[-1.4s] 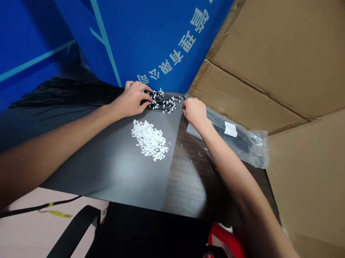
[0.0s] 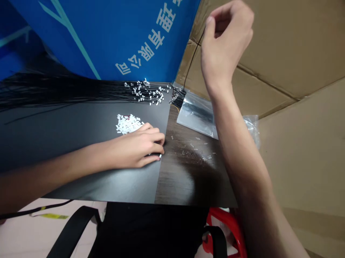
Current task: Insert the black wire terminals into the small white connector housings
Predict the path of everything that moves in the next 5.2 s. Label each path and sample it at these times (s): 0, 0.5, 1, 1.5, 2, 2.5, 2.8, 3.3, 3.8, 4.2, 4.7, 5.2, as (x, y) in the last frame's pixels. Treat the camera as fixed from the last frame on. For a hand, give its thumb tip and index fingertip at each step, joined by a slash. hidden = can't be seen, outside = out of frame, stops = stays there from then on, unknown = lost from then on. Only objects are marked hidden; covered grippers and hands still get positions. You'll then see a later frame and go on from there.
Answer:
pair of thin black wires with metal terminals: (193, 59) (194, 86) (196, 113) (197, 140) (196, 153) (194, 156) (195, 155) (195, 155) (194, 155) stops
small white connector housing: (161, 156) (162, 153) (164, 150) (167, 147) (171, 151) (173, 149) stops
left hand: (160, 156)/(161, 157) (159, 153)/(158, 160) (163, 149)/(161, 156) (166, 148)/(165, 151) (171, 151)/(175, 153) (174, 151)/(177, 150) (176, 154)/(176, 149) (174, 153)/(178, 148) (173, 151)/(176, 148) (176, 155)/(177, 148) (173, 151)/(174, 147) (178, 154)/(172, 150)

